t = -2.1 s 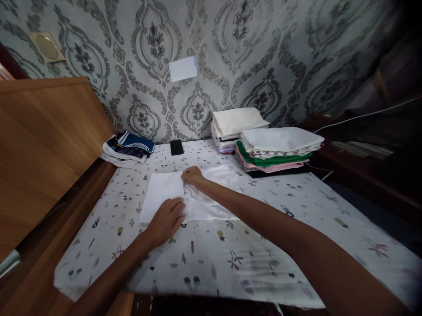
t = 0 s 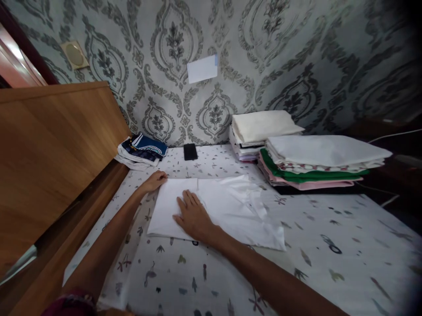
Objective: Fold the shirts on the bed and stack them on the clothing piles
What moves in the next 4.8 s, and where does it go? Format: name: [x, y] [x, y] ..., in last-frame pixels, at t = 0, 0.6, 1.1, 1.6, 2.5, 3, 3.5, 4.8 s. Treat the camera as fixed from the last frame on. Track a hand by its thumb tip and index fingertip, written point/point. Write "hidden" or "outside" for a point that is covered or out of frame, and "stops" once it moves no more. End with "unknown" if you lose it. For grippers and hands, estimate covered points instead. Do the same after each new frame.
white shirt: [212, 208] [212, 208] [210, 208] [204, 209] [242, 214] [242, 205] [244, 209] [244, 209]
left hand: [166, 180]/[167, 180] [172, 175]/[166, 182] [159, 200]/[157, 192] [156, 203]/[153, 202] [246, 192]/[238, 189] [262, 205]/[253, 189] [263, 212]/[257, 197] [208, 180]/[204, 183]
right hand: [174, 215]/[178, 198] [174, 215]/[178, 198] [178, 206]/[180, 192] [184, 190]/[186, 183] unknown

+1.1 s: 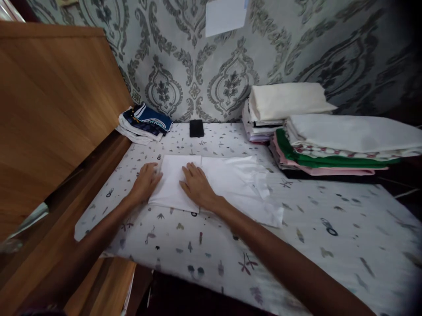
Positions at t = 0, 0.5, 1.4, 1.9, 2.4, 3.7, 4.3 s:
white shirt: [212, 184] [206, 185] [247, 191] [246, 184] [248, 188] stops
left hand: [161, 174]/[159, 166] [159, 176]/[155, 175] [256, 170]/[247, 167] [269, 184]/[261, 169] [267, 192]/[264, 177] [215, 156]/[210, 160] [216, 212]/[212, 215]
right hand: [181, 180]/[183, 167] [188, 165]/[190, 159] unknown

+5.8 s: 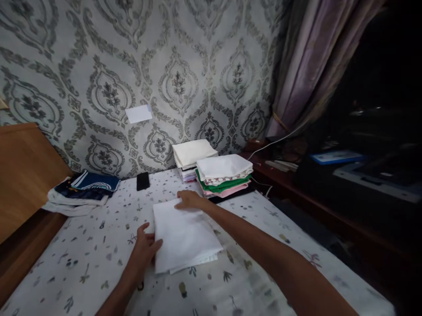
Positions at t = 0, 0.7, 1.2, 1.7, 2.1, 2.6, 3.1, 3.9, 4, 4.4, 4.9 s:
white shirt: [184, 235] [167, 235] [189, 154] [195, 149] stops
blue and white spider jersey shirt: [96, 183] [96, 183] [96, 183] [96, 183] [96, 183] [100, 182] [100, 180] [140, 239] [140, 242] [140, 242] [164, 267]
left hand: [163, 237]/[153, 225] [153, 248]/[150, 236] [173, 159]/[170, 147] [184, 155]/[180, 150] [172, 171]/[168, 163] [91, 184]/[95, 182] [87, 171]/[88, 172] [129, 236]/[135, 231] [123, 243]/[126, 235] [114, 251]/[114, 249] [97, 271]/[99, 265]
right hand: [177, 206]/[178, 198] [182, 212]/[183, 210] [205, 143]/[203, 143] [206, 144]/[208, 143] [195, 156]/[195, 154] [176, 190]/[173, 191] [167, 226]/[166, 227] [140, 263]/[146, 244] [138, 269]/[146, 250] [143, 257]/[150, 265] [195, 267]/[210, 279]

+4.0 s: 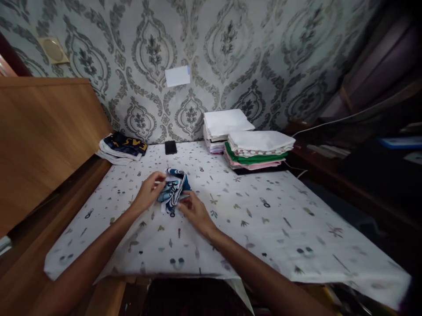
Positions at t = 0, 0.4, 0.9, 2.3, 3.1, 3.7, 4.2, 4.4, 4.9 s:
blue and white spider jersey shirt: [173, 190] [173, 189] [193, 208] [172, 150] [181, 188] [183, 189] [185, 196] stops
left hand: [167, 181]/[168, 178] [160, 186]/[158, 186] [148, 196]/[147, 194] [124, 152]/[118, 156] [182, 207]/[179, 207] [200, 207]/[197, 209] [163, 216]/[162, 219] [146, 224]/[140, 228] [147, 225]/[141, 225]
right hand: [177, 202]/[181, 193] [181, 195]/[186, 201] [225, 208]/[236, 219] [230, 148]/[227, 149] [222, 192]/[211, 184] [221, 193]/[217, 186] [220, 220]/[221, 225] [225, 235]/[222, 228] [228, 254]/[219, 249]

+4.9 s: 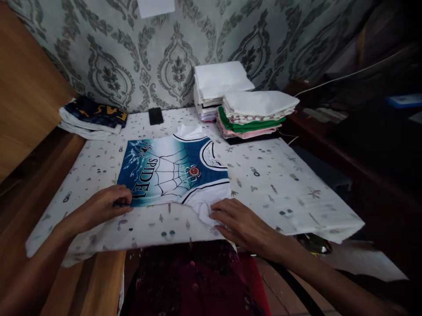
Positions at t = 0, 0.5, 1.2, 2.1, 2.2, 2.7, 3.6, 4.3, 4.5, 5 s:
left hand: [133, 207]/[127, 206] [120, 222]/[115, 224] [133, 188]/[135, 189] [124, 168]/[127, 161] [128, 171]/[131, 162] [152, 162]/[155, 157] [148, 153]/[142, 145] [145, 157]/[136, 147] [148, 151]/[140, 142] [145, 141]/[144, 143]
right hand: [218, 224]/[209, 220] [228, 219]/[228, 223] [178, 204]/[175, 208] [145, 222]/[144, 221] [146, 224]/[142, 221] [166, 164]/[163, 161] [196, 124]/[197, 121] [188, 144]/[183, 142] [195, 137]/[191, 137] [192, 116]/[194, 117]

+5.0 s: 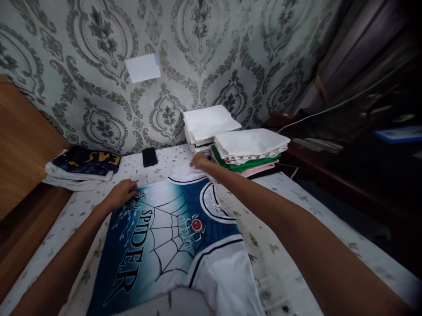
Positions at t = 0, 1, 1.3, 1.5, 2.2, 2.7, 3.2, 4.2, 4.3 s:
blue and white spider jersey shirt: [171, 234] [172, 242] [171, 241] [172, 241] [176, 239] [177, 243] [176, 240] [172, 235] [172, 235]
left hand: [135, 191]/[135, 192] [118, 213]/[128, 210] [115, 208]/[123, 203] [120, 210]/[125, 204] [181, 203]/[179, 187] [181, 203]/[180, 186] [176, 212]/[178, 197] [136, 214]/[130, 206] [124, 212]/[124, 207]
right hand: [184, 158]/[187, 157] [209, 200]/[203, 199] [206, 198]/[202, 198] [207, 201]/[202, 200] [196, 193]/[194, 181] [193, 192]/[189, 187] [188, 191]/[186, 189] unknown

